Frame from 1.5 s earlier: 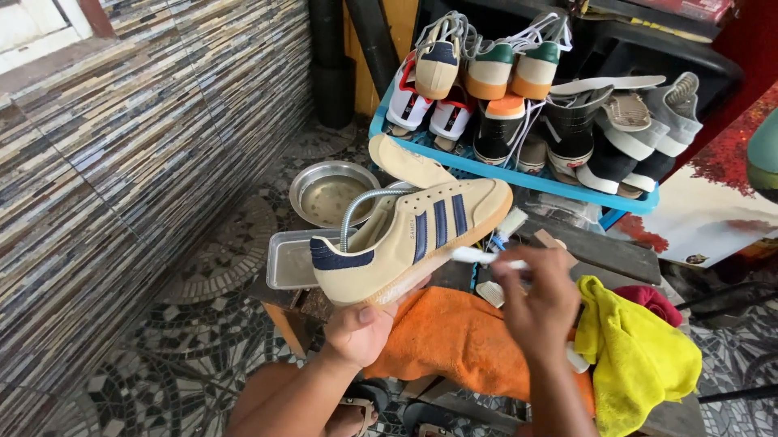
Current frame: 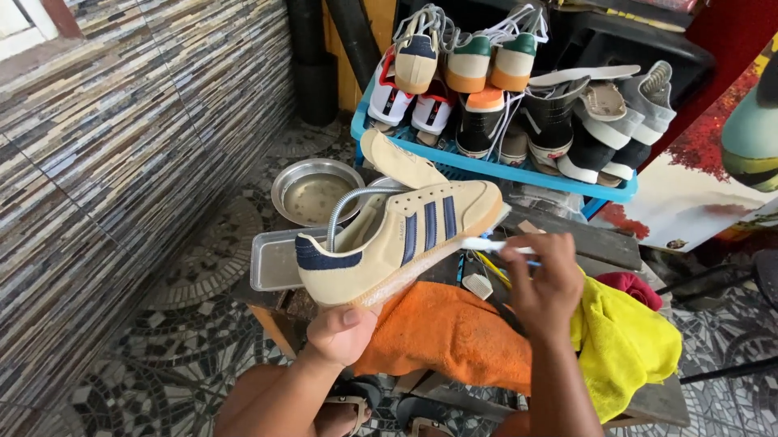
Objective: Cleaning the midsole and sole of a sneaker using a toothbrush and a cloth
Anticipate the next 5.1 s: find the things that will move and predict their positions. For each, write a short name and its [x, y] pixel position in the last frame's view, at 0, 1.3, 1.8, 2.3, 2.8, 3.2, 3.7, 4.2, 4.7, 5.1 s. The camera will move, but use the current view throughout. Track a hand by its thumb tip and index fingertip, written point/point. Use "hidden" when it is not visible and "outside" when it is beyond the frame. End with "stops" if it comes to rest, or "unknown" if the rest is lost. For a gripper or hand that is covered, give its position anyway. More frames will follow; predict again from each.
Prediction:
white toothbrush: [500, 248] [530, 236] [522, 241] [516, 246] [520, 244] [508, 248] [455, 270] [452, 270] [440, 274] [426, 282]
right hand: [504, 248]/[510, 247] [535, 238]/[538, 234] [527, 243]/[526, 242] [518, 249]/[517, 244] [525, 245]/[525, 245] [511, 248]/[516, 246] [468, 271]/[472, 266] [467, 270]/[469, 265] [452, 274]/[457, 268] [442, 282]/[447, 276]

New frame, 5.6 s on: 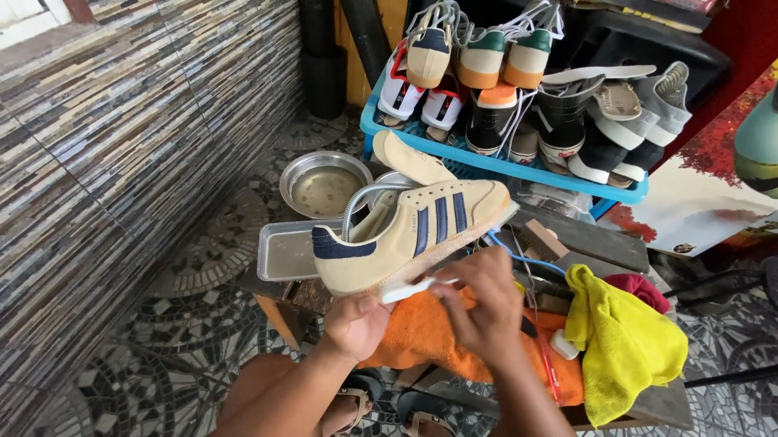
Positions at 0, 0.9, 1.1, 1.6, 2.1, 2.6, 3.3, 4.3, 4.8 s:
white toothbrush: [419, 286] [465, 261] [440, 274] [475, 254] [490, 250] [452, 266] [499, 245] [485, 252] [511, 243]
right hand: [435, 287]/[438, 282] [471, 264]/[476, 260] [451, 276]/[458, 270] [485, 255]/[491, 249] [494, 253]/[500, 250] [463, 269]/[470, 263] [503, 246]/[509, 245] [491, 253]/[501, 251] [518, 246]/[524, 244]

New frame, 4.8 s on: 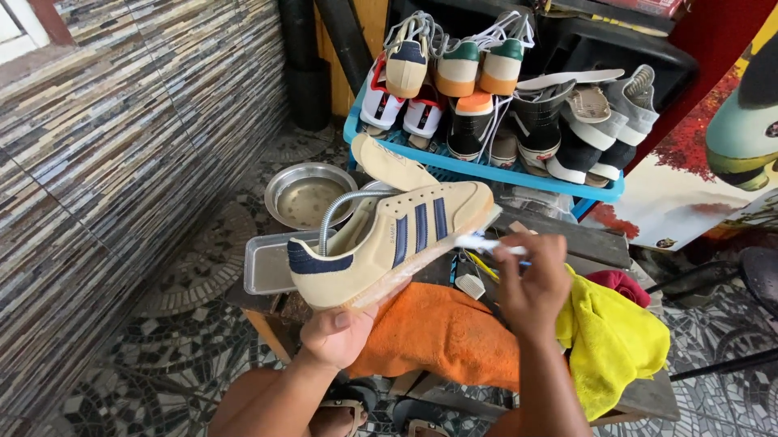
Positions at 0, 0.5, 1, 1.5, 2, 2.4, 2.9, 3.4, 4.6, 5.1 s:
white toothbrush: [492, 246] [517, 237] [515, 237] [506, 246] [522, 237] [495, 247] [405, 290] [406, 290] [447, 266] [484, 253]
left hand: [351, 313]/[356, 239] [351, 314]/[357, 240] [347, 313]/[357, 240] [348, 314]/[355, 238] [342, 311]/[363, 236] [353, 310]/[358, 235] [353, 304]/[361, 240] [352, 305]/[369, 256] [350, 302]/[371, 238] [344, 305]/[371, 238]
right hand: [499, 249]/[505, 247] [521, 241]/[525, 237] [519, 241]/[521, 240] [509, 250]/[512, 246] [526, 241]/[527, 240] [499, 250]/[501, 247] [415, 292]/[418, 286] [415, 291]/[413, 283] [455, 268]/[458, 266] [489, 255]/[490, 255]

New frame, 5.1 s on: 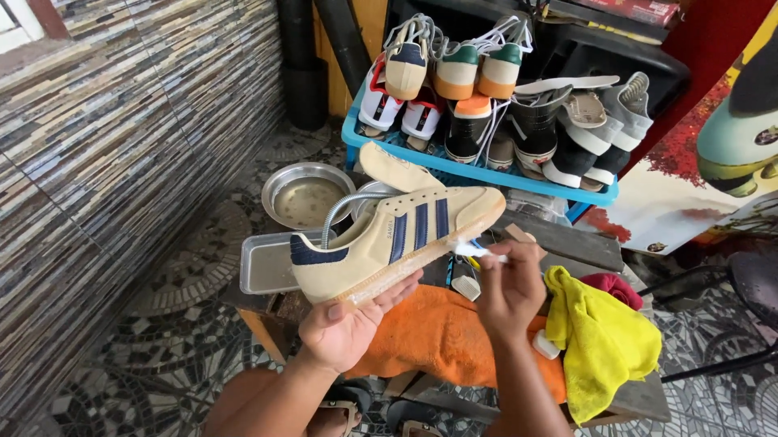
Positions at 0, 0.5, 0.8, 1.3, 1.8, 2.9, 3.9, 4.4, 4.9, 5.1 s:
beige sneaker with navy stripes: [391, 242] [394, 247] [391, 250] [399, 261] [407, 271] [408, 270] [409, 271] [407, 266] stops
white toothbrush: [483, 254] [521, 235] [519, 240] [534, 246] [554, 260] [545, 259] [535, 267] [542, 256] [541, 251] [537, 256]
left hand: [343, 304]/[370, 237] [344, 310]/[369, 239] [346, 321]/[352, 244] [346, 339]/[350, 249] [336, 327]/[360, 252] [343, 326]/[365, 258] [343, 327]/[360, 247] [344, 323]/[366, 248] [346, 321]/[371, 250] [345, 319]/[372, 250]
right hand: [487, 256]/[488, 256] [527, 241]/[526, 239] [531, 238]/[526, 237] [548, 241]/[542, 242] [573, 249]/[570, 256] [557, 248]/[552, 256] [543, 257]/[539, 262] [555, 248]/[547, 251] [554, 243]/[545, 249] [544, 247]/[539, 253]

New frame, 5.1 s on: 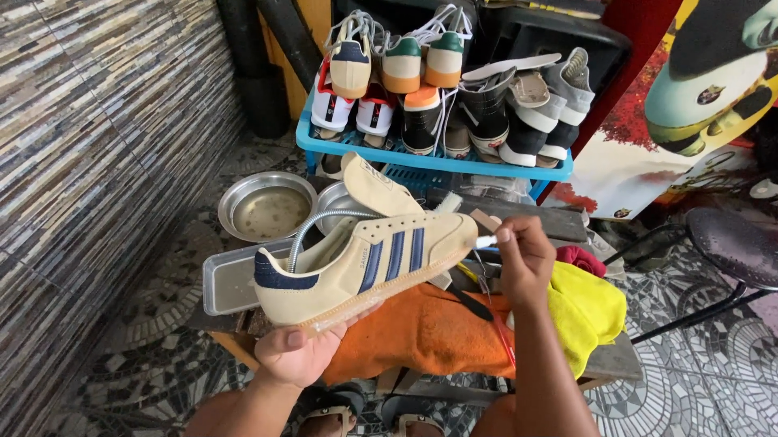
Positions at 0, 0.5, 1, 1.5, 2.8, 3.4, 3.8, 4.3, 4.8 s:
beige sneaker with navy stripes: [362, 266] [361, 261] [358, 256] [354, 256] [344, 251] [338, 246] stops
white toothbrush: [495, 240] [478, 241] [409, 264] [413, 253] [340, 290] [346, 287] [355, 282] [374, 262] [366, 272]
left hand: [303, 331]/[326, 257] [314, 330]/[316, 252] [319, 327]/[314, 249] [320, 327]/[316, 251] [324, 319]/[315, 249] [321, 319]/[313, 255] [317, 322]/[296, 253] [315, 320]/[300, 250] [315, 316]/[311, 249]
right hand: [501, 230]/[498, 237] [494, 232]/[490, 238] [446, 254]/[449, 259] [454, 242]/[458, 248] [398, 272]/[399, 277] [400, 269]/[398, 273] [403, 265]/[403, 270] [431, 248]/[428, 251] [421, 260]/[412, 264]

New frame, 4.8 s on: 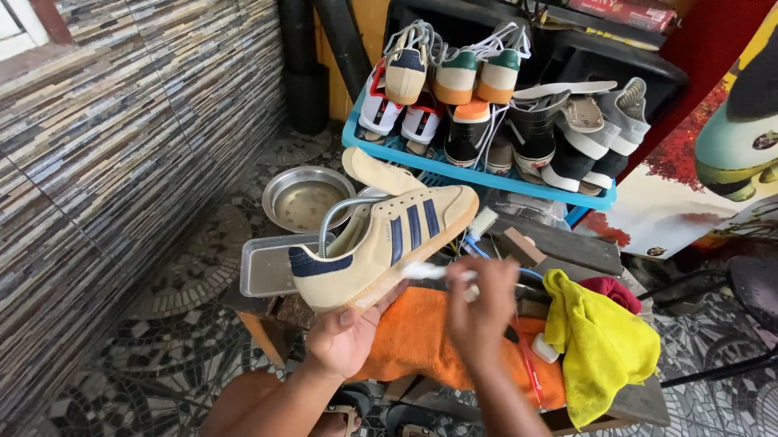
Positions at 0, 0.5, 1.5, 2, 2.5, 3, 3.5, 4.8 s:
beige sneaker with navy stripes: [383, 246] [383, 244] [361, 224] [405, 235] [434, 242] [415, 246] [405, 246] [404, 252]
white toothbrush: [439, 272] [406, 292] [402, 280] [450, 297] [450, 297] hidden hidden hidden
yellow cloth: [601, 346] [601, 346] [601, 346] [601, 346] [612, 321] [440, 312] [433, 319] [456, 291]
left hand: [355, 310]/[356, 245] [355, 308]/[365, 250] [332, 284]/[334, 219] [369, 287]/[390, 233] [395, 292]/[419, 246] [382, 303]/[399, 260] [379, 305]/[400, 286] [369, 311]/[368, 249]
right hand: [461, 270]/[450, 273] [424, 283]/[420, 289] [415, 287]/[421, 281] [481, 292]/[496, 272] [611, 300]/[637, 288] [409, 316]/[408, 289] [403, 328]/[396, 305] [450, 268]/[458, 258]

